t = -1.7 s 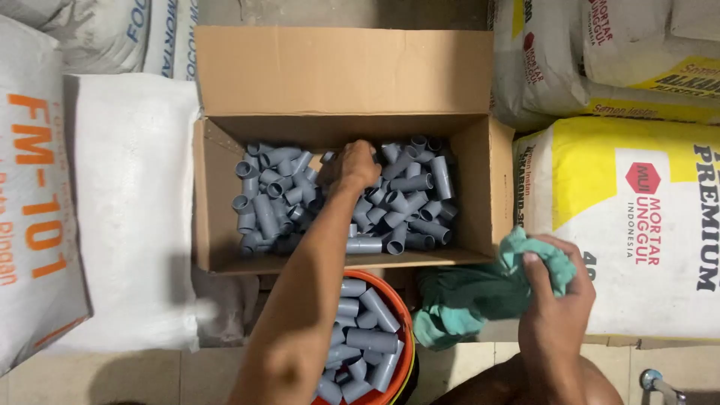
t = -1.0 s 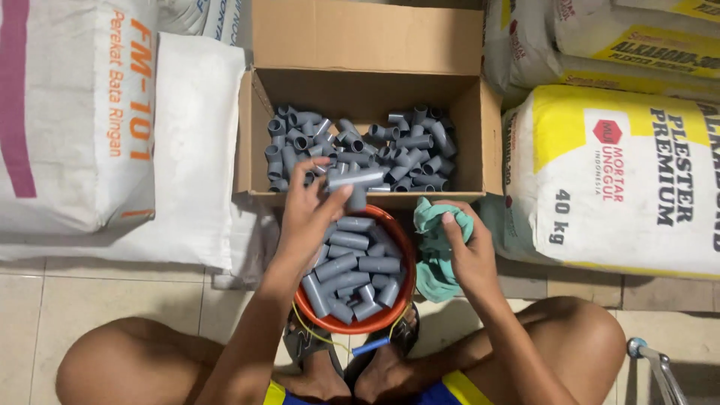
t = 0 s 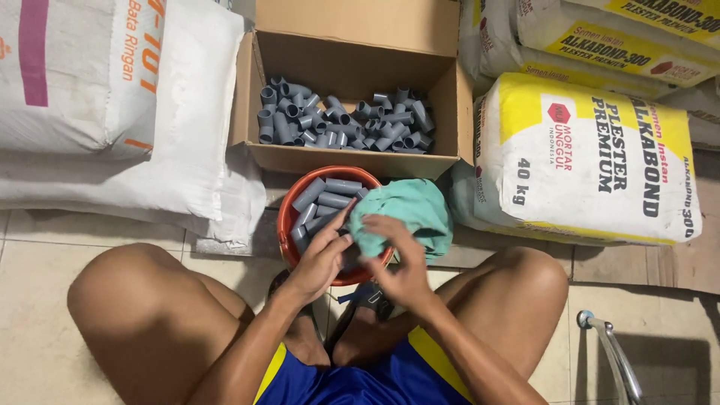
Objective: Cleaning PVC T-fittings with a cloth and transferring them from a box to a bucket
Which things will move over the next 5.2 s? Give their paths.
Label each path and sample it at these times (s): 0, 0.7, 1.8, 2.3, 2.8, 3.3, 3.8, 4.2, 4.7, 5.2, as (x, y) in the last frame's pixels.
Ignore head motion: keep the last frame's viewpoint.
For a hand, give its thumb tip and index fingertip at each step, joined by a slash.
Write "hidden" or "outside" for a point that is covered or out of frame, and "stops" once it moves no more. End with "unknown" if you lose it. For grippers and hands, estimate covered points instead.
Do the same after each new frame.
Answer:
gray PVC T-fitting: (349, 225) (360, 214) (358, 212) (343, 203) (377, 216) (376, 226) (365, 216) (375, 201) (357, 218) (364, 201)
green cloth: (405, 216) (414, 211) (416, 211) (409, 208) (411, 206) (424, 214) (411, 223) (464, 203) (428, 212) (429, 216)
left hand: (347, 240)/(350, 206) (371, 224)/(362, 187) (370, 213)/(372, 198) (353, 207)/(353, 193) (389, 226)/(375, 195) (394, 231)/(390, 193) (384, 218)/(381, 211) (380, 225)/(364, 167) (388, 235)/(366, 173) (379, 233)/(358, 170)
right hand: (356, 256)/(364, 228) (389, 218)/(387, 192) (369, 248)/(375, 188) (352, 264)/(364, 194) (415, 205)/(407, 208) (449, 199)/(460, 164) (413, 213)/(425, 182) (489, 193)/(539, 183) (403, 241)/(381, 201) (384, 254)/(383, 191)

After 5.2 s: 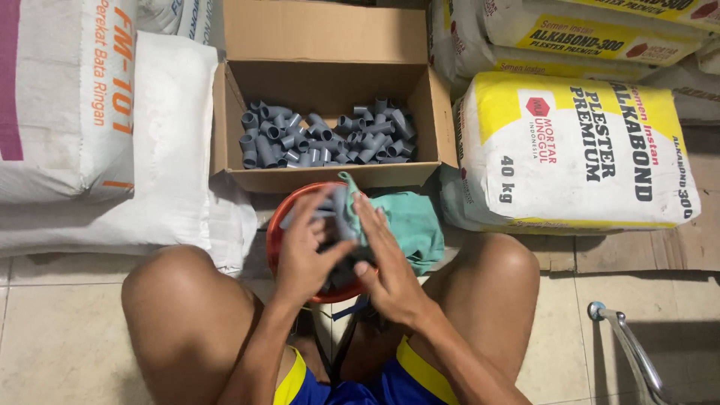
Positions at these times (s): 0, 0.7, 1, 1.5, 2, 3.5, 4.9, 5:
gray PVC T-fitting: (340, 214) (325, 221) (328, 219) (325, 201) (320, 208) (352, 230) (318, 205) (326, 219)
green cloth: (399, 225) (387, 222) (388, 224) (384, 227) (384, 230) (405, 227) (388, 225) (392, 223)
left hand: (358, 245)/(331, 184) (345, 234)/(330, 179) (351, 248)/(337, 179) (336, 234)/(319, 176) (340, 250)/(323, 191) (371, 264)/(360, 204) (335, 241)/(310, 175) (348, 252)/(332, 186)
right hand: (356, 267)/(354, 203) (328, 290)/(330, 219) (337, 260)/(348, 199) (328, 273)/(342, 209) (321, 276)/(338, 209) (358, 251)/(374, 197) (319, 268)/(335, 203) (333, 245)/(347, 187)

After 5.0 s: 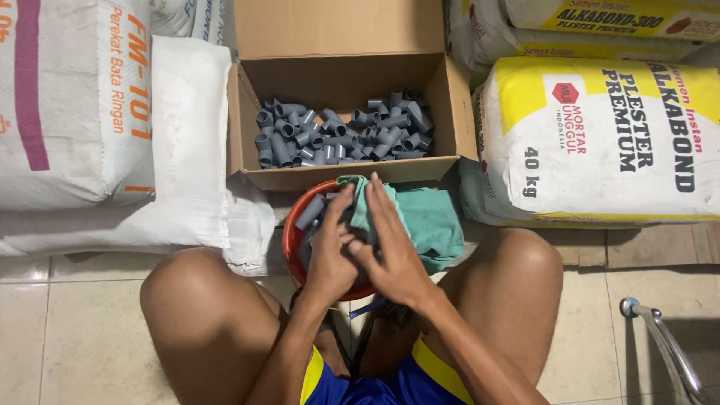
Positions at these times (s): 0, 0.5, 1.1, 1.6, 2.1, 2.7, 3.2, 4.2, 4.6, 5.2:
gray PVC T-fitting: (345, 217) (345, 212) (337, 195) (336, 198) (332, 210) (367, 204) (374, 201) (365, 209) (363, 212) (349, 233)
green cloth: (412, 220) (418, 224) (414, 227) (416, 225) (411, 226) (432, 229) (429, 229) (426, 220) (433, 215) (417, 226)
left hand: (368, 249)/(351, 183) (362, 246)/(346, 186) (355, 229)/(318, 173) (352, 224)/(324, 178) (328, 199)/(341, 210) (360, 200)/(370, 221) (359, 183)/(368, 185) (369, 216)/(359, 204) (363, 222)/(353, 207) (347, 249)/(344, 226)
right hand: (352, 244)/(366, 184) (354, 228)/(361, 179) (355, 247)/(356, 200) (347, 265)/(352, 202) (348, 271)/(346, 208) (374, 223)/(370, 188) (375, 208)/(370, 211) (398, 219)/(403, 186) (398, 220)/(388, 201) (368, 242)/(363, 223)

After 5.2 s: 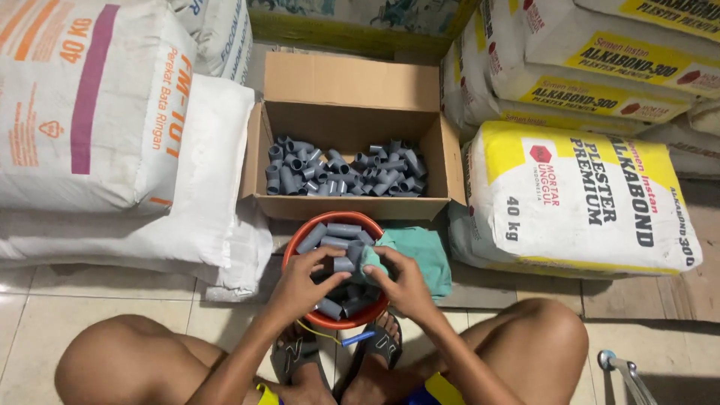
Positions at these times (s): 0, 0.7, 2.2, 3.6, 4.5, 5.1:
gray PVC T-fitting: (349, 260) (351, 245) (364, 233) (358, 239) (356, 232) (347, 244)
green cloth: (412, 258) (418, 261) (423, 260) (429, 264) (429, 264) (422, 262)
left hand: (346, 275)/(345, 253) (347, 259)/(349, 245) (350, 247)/(355, 229) (353, 244)/(354, 225) (348, 240)/(346, 226) (351, 250)/(353, 237)
right hand: (366, 270)/(362, 252) (368, 253)/(370, 239) (379, 243)/(381, 226) (368, 250)/(372, 229) (373, 248)/(373, 227) (366, 252)/(367, 235)

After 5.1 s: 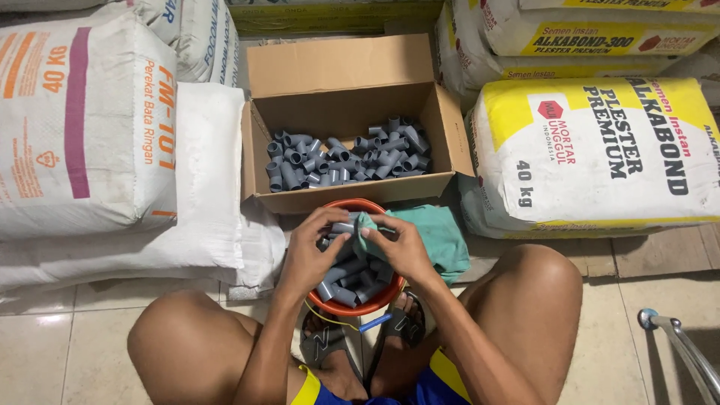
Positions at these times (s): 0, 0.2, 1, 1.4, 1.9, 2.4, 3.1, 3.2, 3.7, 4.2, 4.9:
gray PVC T-fitting: (347, 228) (349, 218) (343, 217) (345, 225) (357, 226) (360, 225) (363, 224) (361, 225) (366, 218) (361, 222) (357, 226)
left hand: (350, 234)/(351, 220) (344, 220)/(340, 219) (359, 227)/(347, 207) (359, 235)/(353, 214) (358, 245)/(362, 211) (346, 236)/(351, 225) (337, 215)/(350, 212) (343, 223)/(349, 212) (355, 231)/(354, 214) (347, 230)/(348, 206) (342, 240)/(349, 215)
right hand: (368, 235)/(367, 218) (366, 230)/(363, 207) (368, 224)/(365, 213) (362, 244)/(356, 236) (370, 237)/(361, 232) (375, 235)/(364, 238) (373, 230)/(367, 234) (366, 236)/(363, 233) (385, 226)/(375, 231) (375, 226)/(367, 226) (379, 226)/(368, 236)

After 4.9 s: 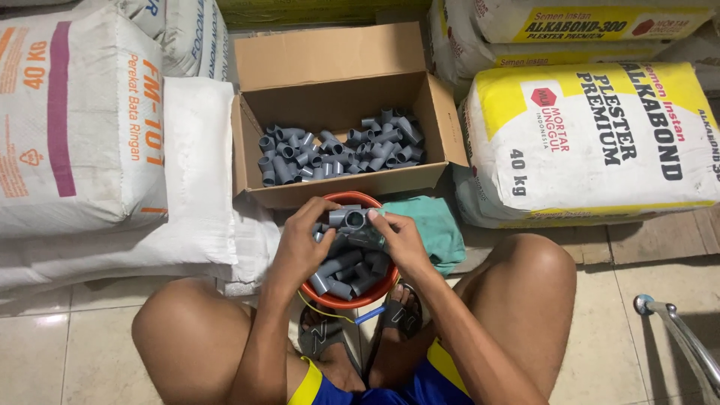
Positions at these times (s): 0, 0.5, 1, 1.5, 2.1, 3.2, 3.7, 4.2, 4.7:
gray PVC T-fitting: (350, 218) (347, 222) (349, 215) (346, 221) (357, 203) (344, 205) (347, 209) (349, 214) (341, 205)
left hand: (335, 233)/(341, 208) (345, 237)/(351, 213) (343, 238)/(339, 211) (335, 232)/(350, 205) (337, 213)/(334, 204) (336, 213)/(331, 193) (345, 219)/(333, 209) (349, 226)/(337, 214) (344, 217)/(328, 187)
right hand: (372, 218)/(361, 228) (363, 220)/(355, 223) (361, 222)/(358, 224) (365, 219)/(359, 224) (370, 216)/(368, 213) (376, 212)/(370, 207) (379, 215)/(374, 208) (371, 220)/(374, 211) (369, 211)/(365, 206)

